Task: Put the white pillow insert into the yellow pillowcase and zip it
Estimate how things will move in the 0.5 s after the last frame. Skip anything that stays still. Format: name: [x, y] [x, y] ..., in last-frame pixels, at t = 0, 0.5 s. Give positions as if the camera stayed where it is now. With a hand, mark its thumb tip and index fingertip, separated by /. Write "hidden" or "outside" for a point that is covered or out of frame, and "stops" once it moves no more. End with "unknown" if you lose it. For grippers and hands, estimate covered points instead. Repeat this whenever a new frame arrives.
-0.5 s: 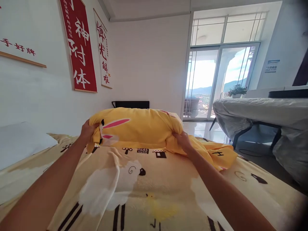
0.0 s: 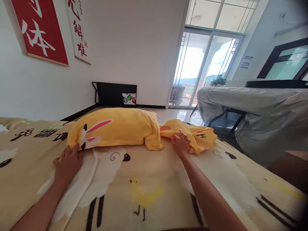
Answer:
yellow zippered pillowcase: [188, 135] [193, 130]
right hand: [171, 137]/[170, 136] [214, 127]/[207, 125]

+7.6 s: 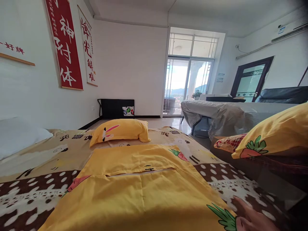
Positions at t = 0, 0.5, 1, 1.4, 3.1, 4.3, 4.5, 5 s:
yellow zippered pillowcase: hidden [139, 190] [137, 186] [138, 189] [134, 185] [132, 187] [133, 187] [136, 188]

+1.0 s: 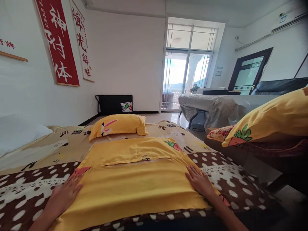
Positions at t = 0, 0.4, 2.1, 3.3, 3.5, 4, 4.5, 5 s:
right hand: [189, 175]/[187, 168] [144, 177]/[141, 167] [183, 176]/[182, 167] [184, 170]/[184, 164] [142, 178]/[141, 167] [192, 194]/[191, 184] [164, 171]/[163, 162] [162, 149]/[164, 145]

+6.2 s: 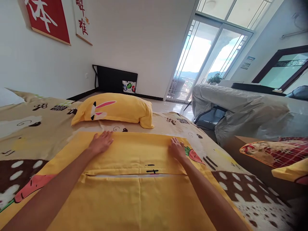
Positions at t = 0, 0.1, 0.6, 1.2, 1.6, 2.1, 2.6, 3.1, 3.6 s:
yellow zippered pillowcase: [135, 184] [135, 184] [132, 186] [135, 184] [132, 187] [132, 188] [131, 189] [133, 188] [133, 186]
left hand: [112, 140]/[112, 133] [128, 145]/[129, 137] [96, 138]/[95, 133] [135, 157]/[136, 149] [74, 160]/[80, 151] [130, 161]/[135, 155] [143, 175]/[145, 158] [141, 159]/[141, 148] [140, 148]/[135, 143]
right hand: [170, 147]/[169, 140] [151, 146]/[149, 140] [167, 144]/[167, 138] [142, 156]/[142, 148] [181, 159]/[181, 153] [142, 189]/[142, 183] [143, 190]/[139, 183] [141, 197]/[143, 203] [137, 210]/[142, 216]

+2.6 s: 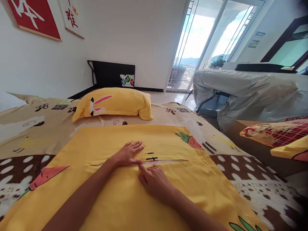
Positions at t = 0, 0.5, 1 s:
left hand: [142, 162]/[145, 147] [140, 149]/[141, 139] [139, 139]/[135, 134]
right hand: [143, 175]/[140, 170] [141, 181]/[144, 185] [137, 192]/[143, 196]

